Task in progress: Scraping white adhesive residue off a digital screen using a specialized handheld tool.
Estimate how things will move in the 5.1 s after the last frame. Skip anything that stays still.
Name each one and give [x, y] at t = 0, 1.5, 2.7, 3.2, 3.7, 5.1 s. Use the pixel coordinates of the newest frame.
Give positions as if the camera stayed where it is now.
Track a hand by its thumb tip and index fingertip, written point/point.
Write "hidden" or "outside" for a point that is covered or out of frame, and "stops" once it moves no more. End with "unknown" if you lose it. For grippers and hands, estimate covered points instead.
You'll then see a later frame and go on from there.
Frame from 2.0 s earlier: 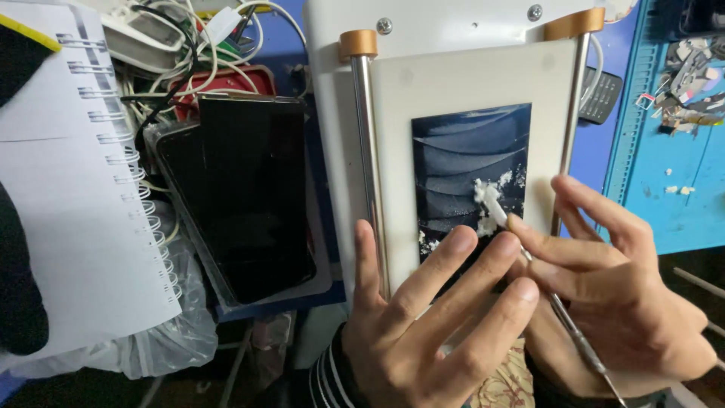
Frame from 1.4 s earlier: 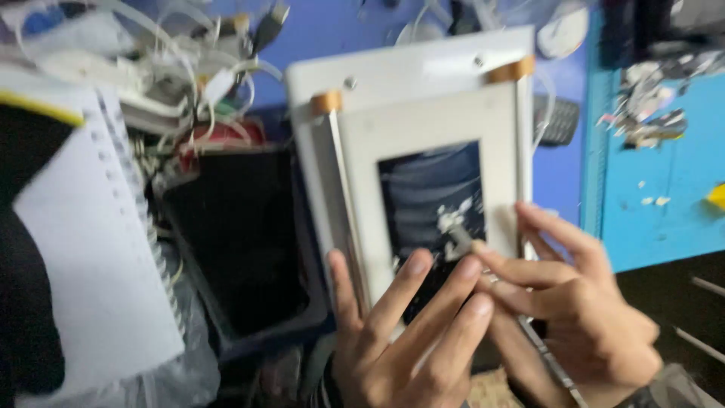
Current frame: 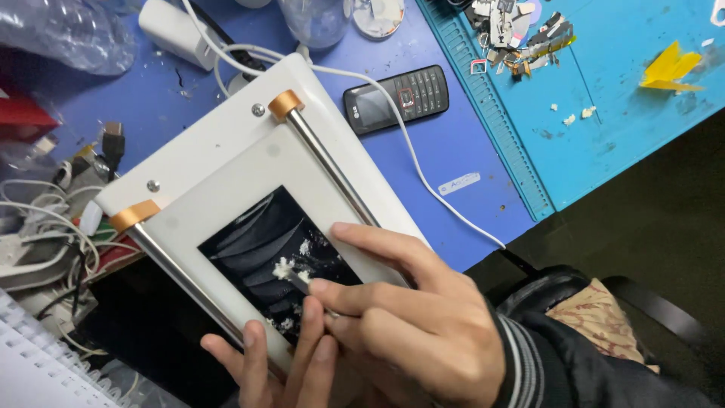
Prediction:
metal scraper tool with flat blade: [331, 311] [536, 314] [524, 299] [521, 297] [520, 295] [529, 298]
left hand: [338, 316]/[330, 339] [493, 310]/[478, 301] [488, 296]/[470, 287] [488, 293]/[470, 284] [488, 291]/[468, 283] [488, 296]/[467, 299]
right hand: [333, 327]/[344, 330] [499, 308]/[542, 307] [495, 279]/[526, 280] [492, 276]/[531, 285] [489, 275]/[521, 277] [498, 273]/[530, 278]

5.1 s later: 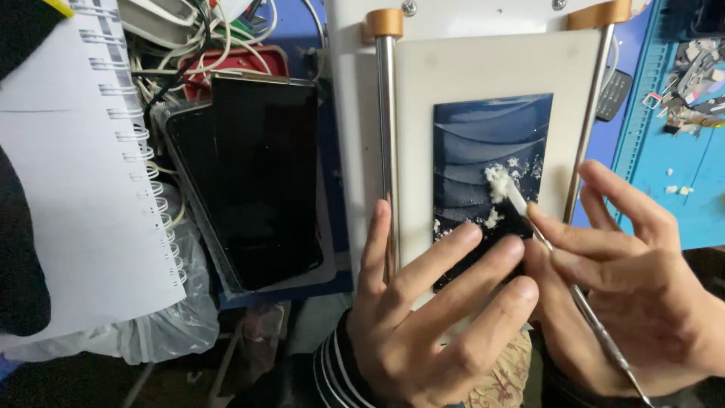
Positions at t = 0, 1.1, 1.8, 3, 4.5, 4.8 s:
metal scraper tool with flat blade: [574, 291] [557, 316] [557, 312] [558, 306] [557, 320] [560, 322]
left hand: [535, 287]/[523, 289] [523, 289]/[517, 283] [521, 283]/[514, 281] [519, 281]/[518, 277] [514, 283]/[511, 277] [519, 289]/[512, 283]
right hand: [538, 264]/[578, 269] [524, 311]/[568, 280] [522, 301]/[553, 295] [518, 288]/[561, 289] [532, 304]/[564, 289] [527, 306]/[571, 293]

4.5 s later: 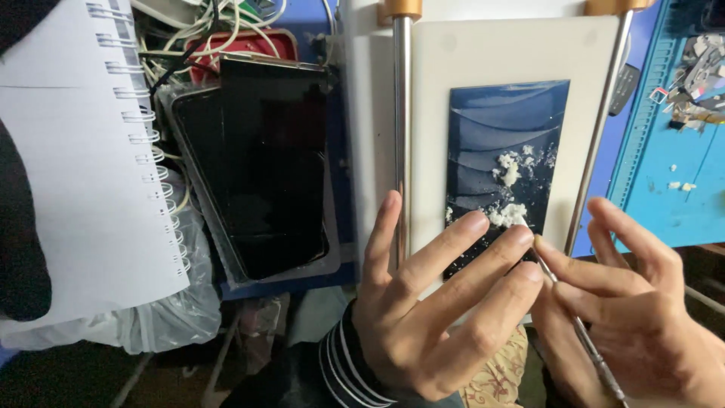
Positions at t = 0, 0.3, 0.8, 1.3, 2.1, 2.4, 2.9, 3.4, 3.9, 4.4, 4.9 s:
metal scraper tool with flat blade: [573, 315] [576, 317] [575, 321] [566, 306] [559, 306] [557, 307] [547, 304] [548, 314] [567, 329] [560, 317] [563, 312]
right hand: [546, 299]/[582, 283] [541, 301]/[589, 287] [547, 299]/[590, 289] [537, 291]/[571, 271] [523, 301]/[565, 285] [518, 293]/[561, 298] [506, 284]/[548, 290] [518, 298]/[544, 281] [534, 313]/[571, 310] [525, 306]/[571, 276] [536, 293]/[538, 272]

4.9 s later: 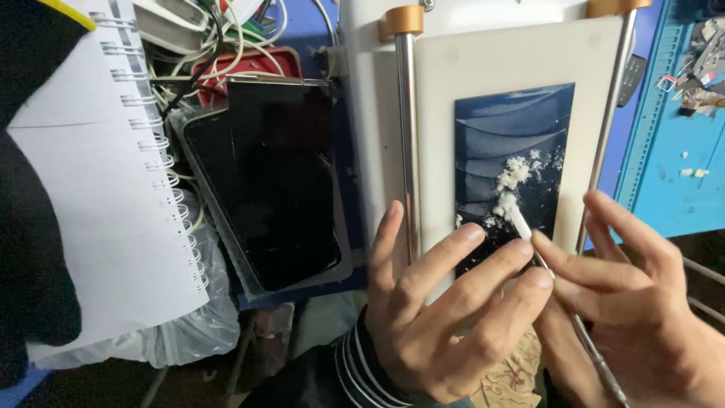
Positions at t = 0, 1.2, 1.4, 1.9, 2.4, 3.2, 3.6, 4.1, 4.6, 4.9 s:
metal scraper tool with flat blade: [571, 313] [564, 303] [576, 307] [576, 316] [579, 311] [582, 305] [574, 295] [569, 297] [572, 298] [559, 300]
left hand: [542, 278]/[534, 279] [538, 276]/[532, 275] [541, 283]/[534, 280] [540, 281]/[537, 278] [535, 279]/[533, 275] [538, 274]/[529, 272] [538, 274]/[532, 269] [537, 264]/[533, 270] [538, 270]/[534, 269] [535, 270]/[533, 268]
right hand: [543, 295]/[545, 274] [533, 290]/[569, 266] [532, 301]/[589, 284] [541, 307]/[590, 289] [543, 302]/[592, 298] [547, 302]/[587, 293] [541, 275]/[579, 266] [542, 280]/[566, 266] [540, 288]/[572, 285] [534, 308]/[566, 281]

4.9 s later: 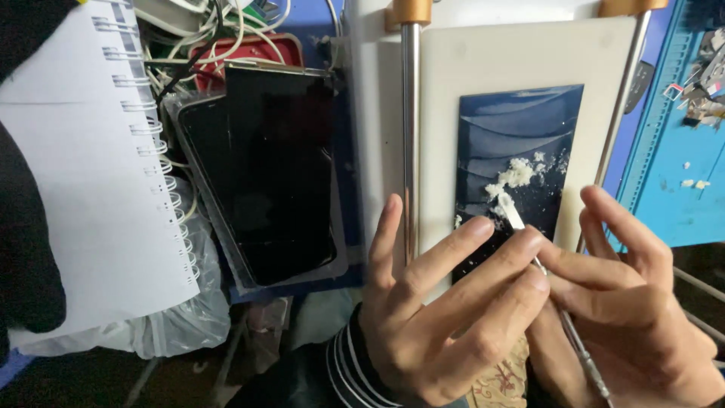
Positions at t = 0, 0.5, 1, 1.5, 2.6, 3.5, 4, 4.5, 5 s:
metal scraper tool with flat blade: [560, 308] [555, 309] [557, 329] [561, 347] [557, 329] [524, 337] [526, 335] [525, 330] [546, 351]
left hand: [537, 279]/[536, 279] [538, 279]/[533, 279] [539, 282]/[531, 278] [543, 281]/[540, 280] [522, 299]/[507, 291] [524, 308]/[502, 299] [512, 300]/[495, 301] [519, 299]/[501, 296] [528, 324]/[506, 305]
right hand: [533, 315]/[567, 290] [517, 310]/[568, 275] [531, 307]/[542, 286] [534, 318]/[577, 309] [518, 269]/[543, 299] [493, 329]/[549, 320] [491, 331]/[548, 319] [500, 311]/[514, 290] [508, 345]/[557, 349]

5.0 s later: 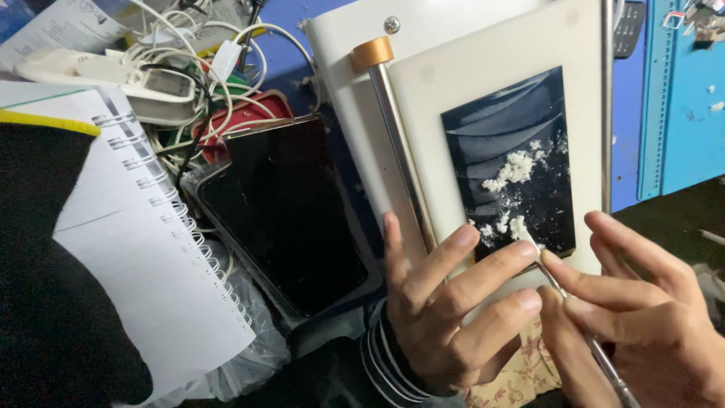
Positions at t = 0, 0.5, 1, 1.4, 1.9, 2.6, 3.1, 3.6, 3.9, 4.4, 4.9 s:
metal scraper tool with flat blade: [581, 322] [563, 303] [566, 316] [556, 306] [563, 303] [580, 308] [572, 305] [570, 300] [586, 302] [575, 303] [573, 302]
left hand: [552, 307]/[524, 297] [545, 297]/[522, 290] [539, 291]/[522, 296] [541, 305]/[518, 292] [533, 298]/[523, 290] [533, 288]/[514, 289] [541, 298]/[522, 283] [537, 294]/[518, 285] [533, 290]/[514, 287] [536, 293]/[518, 286] [540, 292]/[524, 285]
right hand: [545, 321]/[592, 319] [528, 305]/[569, 298] [529, 316]/[567, 318] [519, 306]/[570, 289] [531, 302]/[560, 286] [543, 293]/[587, 303] [534, 293]/[574, 298] [538, 283]/[583, 287] [558, 283]/[577, 295] [544, 290]/[592, 290] [539, 293]/[584, 290]

